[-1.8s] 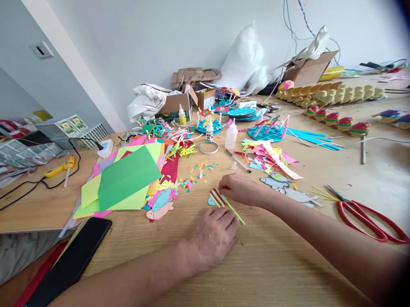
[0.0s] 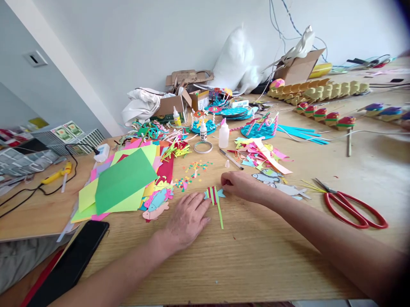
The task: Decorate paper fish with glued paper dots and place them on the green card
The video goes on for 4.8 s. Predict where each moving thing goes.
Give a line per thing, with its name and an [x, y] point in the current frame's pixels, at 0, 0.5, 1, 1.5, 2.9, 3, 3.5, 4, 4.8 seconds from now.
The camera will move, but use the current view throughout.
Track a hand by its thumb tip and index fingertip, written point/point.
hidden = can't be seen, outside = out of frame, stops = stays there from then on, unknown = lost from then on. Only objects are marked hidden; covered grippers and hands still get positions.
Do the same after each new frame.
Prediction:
left hand: [208, 218]/[212, 202] [217, 227]/[221, 209] stops
right hand: [226, 186]/[224, 188] [216, 195]/[219, 202] [215, 188]/[217, 193] [215, 182]/[215, 187] [210, 191]/[209, 197] [210, 187]/[209, 192] [214, 191]/[214, 196] [216, 189]/[217, 194] [215, 186]/[215, 192]

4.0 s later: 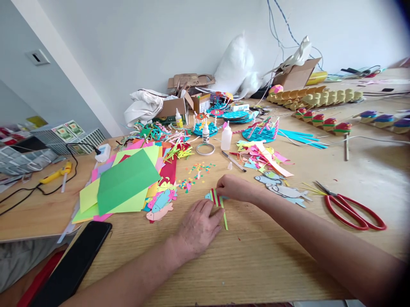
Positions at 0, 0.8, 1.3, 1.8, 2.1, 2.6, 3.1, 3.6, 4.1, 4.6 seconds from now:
blue paper fish with red and yellow-green stripes: [215, 197] [215, 198] [216, 198] [215, 199] [216, 197] [216, 197] [216, 192] [215, 194] [151, 164] hidden
left hand: [219, 227]/[224, 212] [220, 226]/[224, 212] [220, 226]/[224, 212] [219, 226]/[223, 212] [219, 226]/[224, 211] [219, 228]/[224, 212] [214, 212]/[218, 201] [209, 185]/[204, 194] [147, 161]/[146, 167] unknown
right hand: [220, 190]/[220, 196] [219, 188]/[218, 194] [217, 188]/[216, 193] [214, 191]/[213, 197] [219, 189]/[219, 195] [225, 184]/[223, 187] [225, 191]/[228, 193] [222, 189]/[226, 192] [221, 190]/[225, 196] [219, 197]/[225, 201]

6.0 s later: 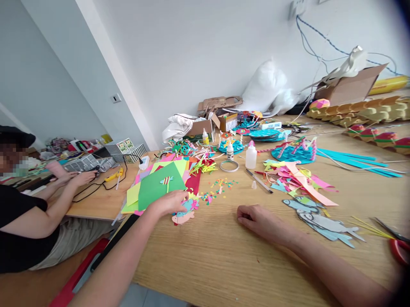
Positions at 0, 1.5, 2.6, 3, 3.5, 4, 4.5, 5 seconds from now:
plain light blue paper fish: [186, 207] [237, 212] [244, 216] stops
left hand: [185, 209]/[188, 203] [232, 216]/[237, 206] [247, 247]/[246, 223] [246, 246]/[246, 224] [245, 242]/[246, 224] [242, 237]/[247, 224] [241, 236]/[244, 225] [240, 237]/[242, 230]
right hand: [242, 219]/[243, 226] [244, 207]/[244, 211] [256, 215]/[254, 219] [257, 216]/[257, 222] [255, 213]/[255, 220] stops

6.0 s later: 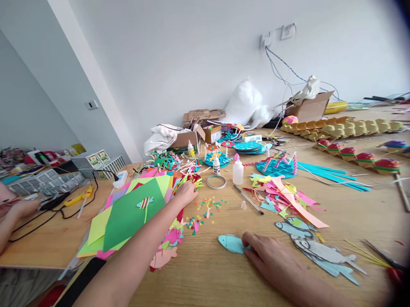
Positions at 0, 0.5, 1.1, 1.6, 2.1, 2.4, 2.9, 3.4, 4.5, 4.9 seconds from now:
thin green paper strip: hidden hidden hidden hidden [216, 185] [253, 232] [247, 251] [247, 251] [249, 245] [250, 245]
left hand: [195, 192]/[195, 193] [194, 186]/[194, 187] [189, 178]/[189, 179] [185, 163]/[182, 164] [210, 182]/[206, 182] [249, 228]/[242, 227] [198, 183]/[199, 174] [193, 168]/[191, 166] [190, 172]/[192, 169] [191, 183]/[193, 176]
right hand: [250, 248]/[246, 253] [251, 250]/[246, 253] [252, 251]/[248, 255] [251, 251]/[247, 254] [255, 233]/[249, 215] [248, 236]/[244, 238] [244, 250]/[245, 262] [247, 251]/[244, 262] [245, 243]/[250, 258] [246, 245]/[249, 260]

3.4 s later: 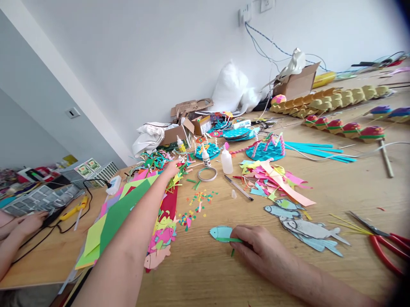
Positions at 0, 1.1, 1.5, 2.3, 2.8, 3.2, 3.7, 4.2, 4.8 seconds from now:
thin green paper strip: [235, 241] [236, 236] [237, 237] [237, 238] [237, 234] [238, 229] [240, 227] [237, 238] [220, 257]
left hand: [183, 165]/[182, 163] [180, 169]/[182, 166] [183, 180]/[185, 172] [180, 166]/[180, 167] [183, 169]/[184, 166] [177, 161]/[180, 163] [230, 209]/[230, 202] [227, 219]/[226, 220] [216, 228]/[213, 230]
right hand: [234, 242]/[233, 252] [233, 233]/[238, 247] [234, 235]/[238, 249] [235, 236]/[239, 250] [235, 235]/[240, 247] [236, 226]/[239, 239] [236, 222]/[241, 235] [233, 231]/[234, 238] [233, 249]/[235, 256]

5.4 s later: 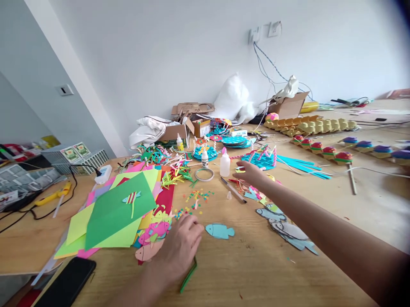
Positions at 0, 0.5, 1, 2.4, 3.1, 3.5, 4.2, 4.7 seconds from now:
thin green paper strip: [193, 266] [188, 287] stops
translucent glue bottle with yellow label: [225, 165] [224, 158] [221, 192] [244, 194] [227, 208] [226, 208] [222, 209] [221, 209]
left hand: [197, 236]/[206, 236] [199, 236]/[213, 232] [217, 191]/[220, 175] [204, 241]/[214, 235] [215, 260]/[220, 240] stops
right hand: [233, 175]/[233, 166] [219, 167]/[220, 162] [227, 194]/[210, 188] [239, 195]/[239, 196] [219, 218]/[226, 212] [217, 220]/[226, 213] [215, 222]/[222, 213] [214, 220]/[220, 211]

